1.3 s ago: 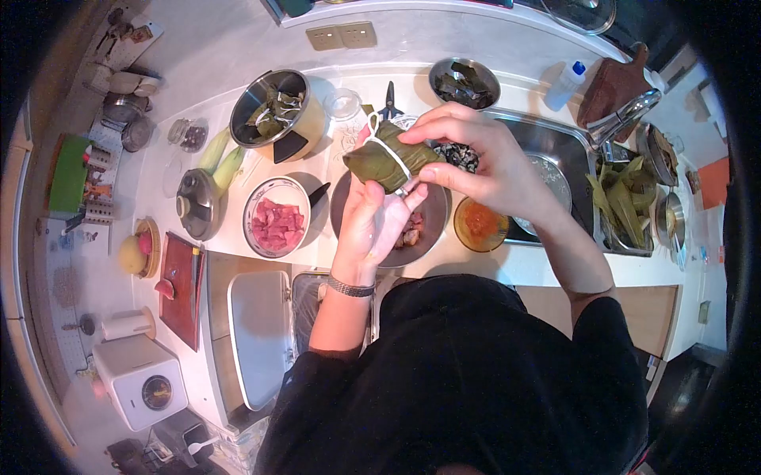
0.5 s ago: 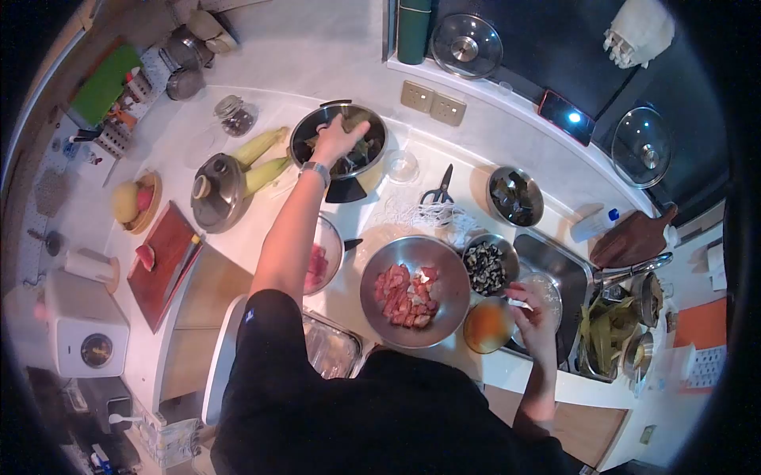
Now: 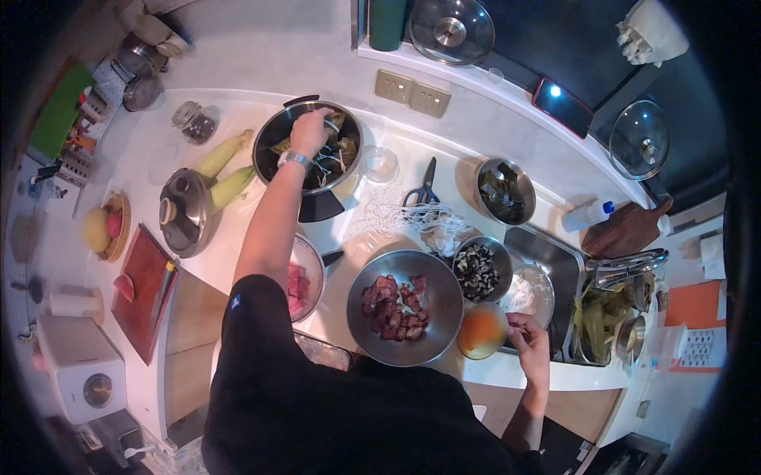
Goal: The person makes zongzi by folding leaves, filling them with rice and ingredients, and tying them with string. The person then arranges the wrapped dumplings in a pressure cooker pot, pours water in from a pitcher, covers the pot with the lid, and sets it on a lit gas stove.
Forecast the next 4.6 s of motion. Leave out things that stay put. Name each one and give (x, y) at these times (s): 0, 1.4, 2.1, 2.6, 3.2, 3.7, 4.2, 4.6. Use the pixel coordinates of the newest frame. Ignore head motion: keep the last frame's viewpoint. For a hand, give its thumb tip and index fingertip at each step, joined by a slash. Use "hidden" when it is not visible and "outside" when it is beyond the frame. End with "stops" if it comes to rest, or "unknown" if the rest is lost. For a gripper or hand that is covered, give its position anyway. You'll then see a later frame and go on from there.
long green bamboo leaf: hidden (588, 326) (607, 341) (588, 355) (585, 356) (584, 357) (575, 352) (600, 323)
long green bamboo leaf: hidden hidden hidden hidden (637, 330) (628, 324) (601, 374) (608, 340)
left hand: (332, 131)/(332, 111) (530, 294)/(539, 260) (599, 313)/(600, 332) (575, 362)/(579, 352) (573, 368)/(571, 351) (575, 365)/(573, 352) (578, 359)/(576, 337) (597, 352)/(599, 320)
right hand: (509, 331)/(509, 320) (574, 333)/(573, 333) (597, 359)/(607, 343) (596, 348)/(609, 328) (608, 340)/(606, 334) (625, 340)/(620, 340) (585, 376)/(588, 365) (600, 335)/(592, 323)

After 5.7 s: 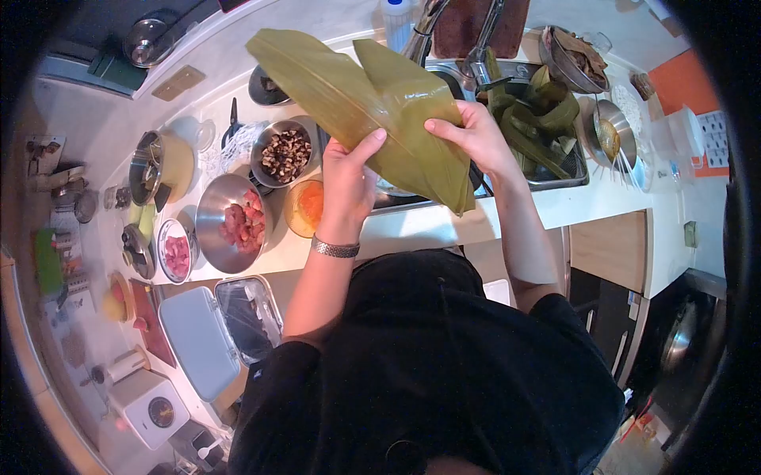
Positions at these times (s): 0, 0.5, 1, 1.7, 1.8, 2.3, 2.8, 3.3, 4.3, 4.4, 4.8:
long green bamboo leaf: (335, 95) (336, 94) (318, 125) (323, 111) (322, 105) (364, 91) (384, 102) (330, 90) (391, 156) (394, 157) (399, 172)
long green bamboo leaf: (420, 116) (420, 112) (357, 137) (402, 88) (411, 99) (465, 85) (452, 61) (387, 95) (405, 158) (408, 159) (412, 174)
left hand: (380, 130)/(375, 109) (389, 134)/(373, 108) (314, 141)/(353, 120) (327, 132)/(354, 118) (327, 131)/(354, 114) (334, 94)/(378, 91) (331, 71)/(387, 69) (383, 106)/(385, 89) (361, 159)/(371, 137) (364, 157)/(371, 140) (373, 176)/(381, 153)
right hand: (428, 123)/(421, 116) (432, 121)/(423, 111) (395, 180)/(397, 172) (449, 127)/(420, 83) (453, 133)/(425, 93) (481, 69)/(468, 15) outside (425, 106)/(419, 70) (416, 140)/(414, 133) (420, 146)/(418, 137) (431, 164)/(429, 150)

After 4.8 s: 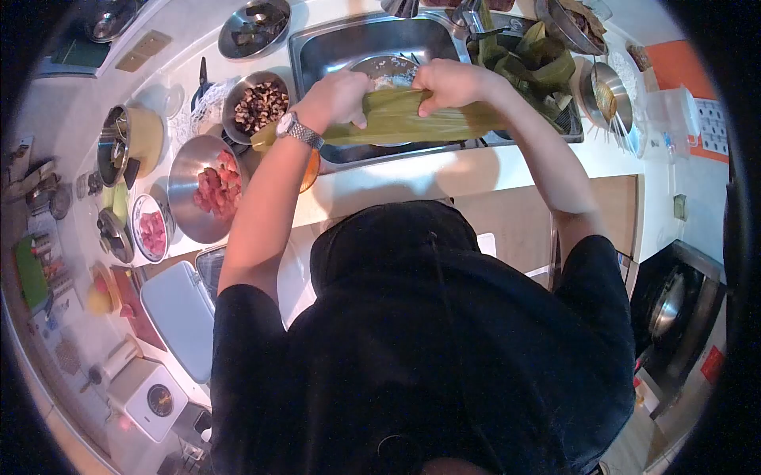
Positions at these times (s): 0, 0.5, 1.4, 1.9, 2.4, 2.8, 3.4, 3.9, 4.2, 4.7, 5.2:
long green bamboo leaf: (390, 118) (405, 69) (387, 94) (389, 119) (375, 138) (348, 120) (373, 112) (382, 122) (381, 122) (363, 117) (380, 113)
long green bamboo leaf: (407, 118) (429, 90) (398, 96) (398, 122) (383, 140) (355, 121) (379, 112) (390, 121) (388, 121) (371, 116) (388, 113)
left hand: (360, 123)/(368, 98) (361, 81)/(372, 53) (377, 70)/(369, 47) (373, 100)/(374, 102) (378, 132)/(376, 127) (359, 125)/(346, 116) (376, 112)/(375, 111) (383, 117)/(386, 115) (381, 118)/(385, 116) (368, 118)/(366, 114) (382, 106)/(382, 96)
right hand: (426, 108)/(423, 94) (429, 66)/(417, 55) (396, 81)/(405, 65) (389, 97)/(397, 93) (380, 132)/(376, 127) (373, 84)/(378, 78) (386, 98)/(382, 95) (375, 90)/(366, 88) (365, 87)/(364, 91) (373, 88)/(381, 95) (390, 107)/(384, 101)

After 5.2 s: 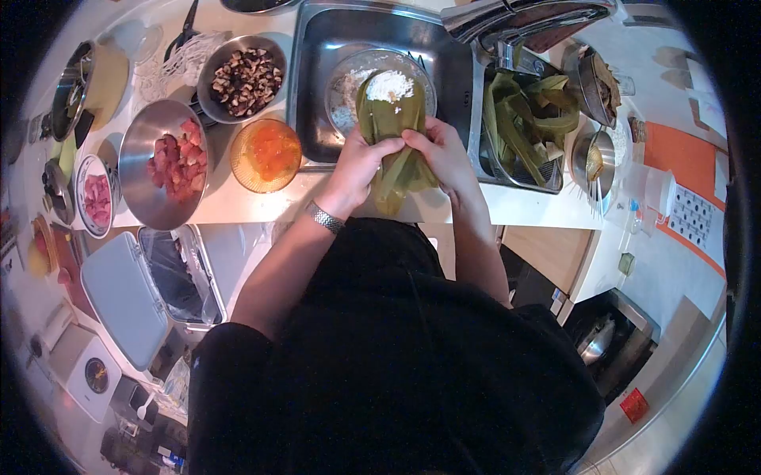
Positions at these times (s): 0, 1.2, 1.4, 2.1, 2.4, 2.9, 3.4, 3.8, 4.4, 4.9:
long green bamboo leaf: (392, 137) (389, 177) (382, 177) (364, 171) (364, 174) (346, 185) (286, 230) (192, 246) (181, 206) (172, 223)
long green bamboo leaf: (401, 140) (396, 182) (390, 183) (372, 177) (372, 179) (355, 191) (298, 231) (198, 244) (186, 206) (177, 223)
left hand: (401, 134)/(400, 117) (363, 100)/(400, 111) (354, 101)/(393, 113) (347, 95)/(379, 105) (348, 100)/(372, 104) (316, 103)/(345, 109) (219, 161)/(251, 152) (138, 186)/(146, 183) (137, 152)/(150, 148) (127, 160)/(134, 157)
right hand: (406, 133)/(399, 123) (397, 176)/(391, 169) (391, 179)/(384, 173) (371, 172)/(368, 165) (373, 174)/(370, 164) (350, 187)/(345, 180) (256, 100)/(253, 86) (240, 80)/(244, 75) (127, 161)/(122, 157) (124, 191)/(127, 187)

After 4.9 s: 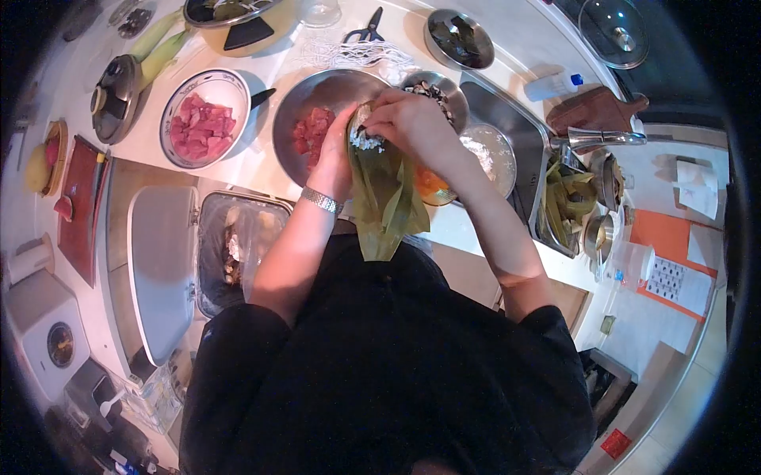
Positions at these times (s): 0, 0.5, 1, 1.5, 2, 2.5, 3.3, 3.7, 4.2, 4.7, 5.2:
long green bamboo leaf: (383, 190) (304, 198) (283, 208) (304, 194) (325, 191) (341, 199) (356, 194) (368, 200) (374, 204) (393, 214) (407, 230)
long green bamboo leaf: (392, 192) (315, 200) (294, 210) (315, 197) (336, 194) (351, 203) (365, 199) (376, 205) (382, 210) (401, 219) (415, 235)
pinch of diced mushrooms: (365, 122) (276, 141) (259, 155) (284, 138) (312, 136) (330, 136) (358, 137) (373, 140) (382, 142) (405, 152) hidden
piece of raw pork: hidden (358, 111) (353, 119) (366, 115) (351, 120) (321, 147) (347, 149) (362, 153) (370, 153) (394, 160) hidden
left hand: (353, 101)/(377, 105) (251, 127)/(277, 116) (235, 146)/(256, 137) (262, 122)/(285, 115) (290, 116)/(320, 115) (312, 110)/(329, 113) (344, 120)/(370, 121) (360, 124)/(376, 124) (371, 123)/(385, 125) (394, 129)/(403, 136) (402, 137)/(424, 146)
right hand: (376, 127)/(376, 125) (363, 117)/(360, 109) (351, 144)/(351, 132) (363, 123)/(361, 121) (353, 109)/(353, 104) (320, 144)/(323, 140) (451, 149)/(461, 146) (447, 155)/(456, 156) (454, 166)/(462, 160) (467, 175)/(470, 171) (422, 175)/(421, 162)

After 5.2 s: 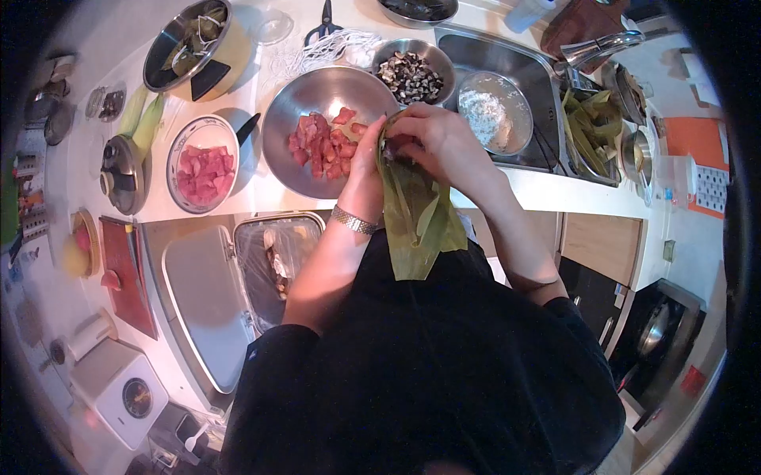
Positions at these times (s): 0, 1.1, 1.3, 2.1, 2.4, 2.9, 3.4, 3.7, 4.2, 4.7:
long green bamboo leaf: (416, 208) (541, 160) (549, 152) (531, 145) (529, 144) (507, 161) (506, 158) (516, 155) (519, 154) (521, 146)
long green bamboo leaf: (426, 210) (546, 164) (554, 155) (535, 145) (534, 145) (513, 161) (511, 158) (521, 155) (524, 154) (526, 146)
left hand: (378, 117)/(404, 117) (519, 106)/(534, 106) (517, 102)/(533, 102) (504, 96)/(518, 94) (503, 95)/(520, 94) (480, 115)/(489, 113) (478, 113)/(489, 112) (489, 109)/(503, 108) (494, 105)/(508, 105) (493, 96)/(512, 97)
right hand: (406, 148)/(398, 135) (488, 122)/(486, 116) (478, 141)/(472, 129) (529, 110)/(521, 98) (531, 109)/(527, 105) (499, 114)/(496, 111) (511, 115)/(507, 113) (527, 108)/(522, 105) (526, 113)/(522, 108) (538, 101)/(535, 97)

